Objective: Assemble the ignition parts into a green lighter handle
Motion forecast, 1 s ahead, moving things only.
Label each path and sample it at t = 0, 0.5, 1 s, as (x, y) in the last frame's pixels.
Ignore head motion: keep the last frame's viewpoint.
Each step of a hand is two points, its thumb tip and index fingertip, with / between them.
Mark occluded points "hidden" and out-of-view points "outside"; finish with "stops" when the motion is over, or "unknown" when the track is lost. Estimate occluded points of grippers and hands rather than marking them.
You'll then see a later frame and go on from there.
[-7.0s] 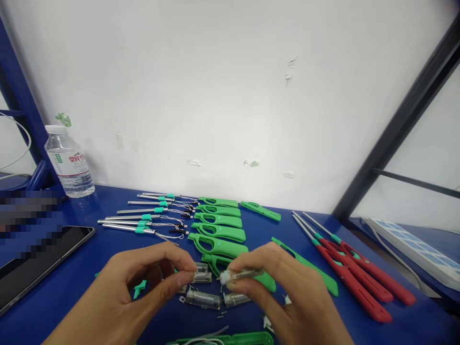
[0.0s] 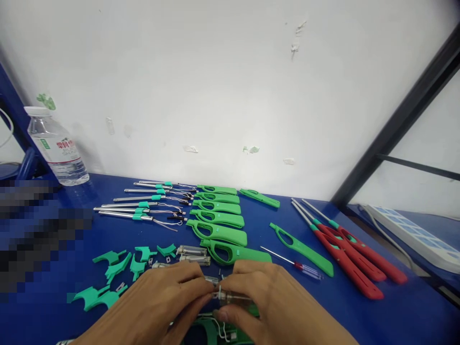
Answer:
right hand: (216, 316)/(224, 322) (215, 321)/(222, 314) (210, 328)/(218, 314)

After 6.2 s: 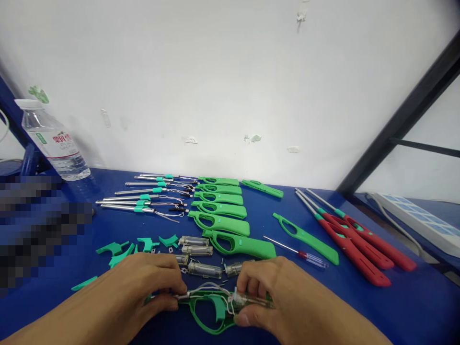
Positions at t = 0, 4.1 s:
clear lighter fuel tank with white valve: (250, 300) (265, 299)
open green lighter handle with metal nozzle and wires: (218, 309) (227, 316)
left hand: (178, 292)/(180, 306) (201, 288)/(210, 294)
right hand: (236, 331)/(240, 312) (246, 310)/(238, 306)

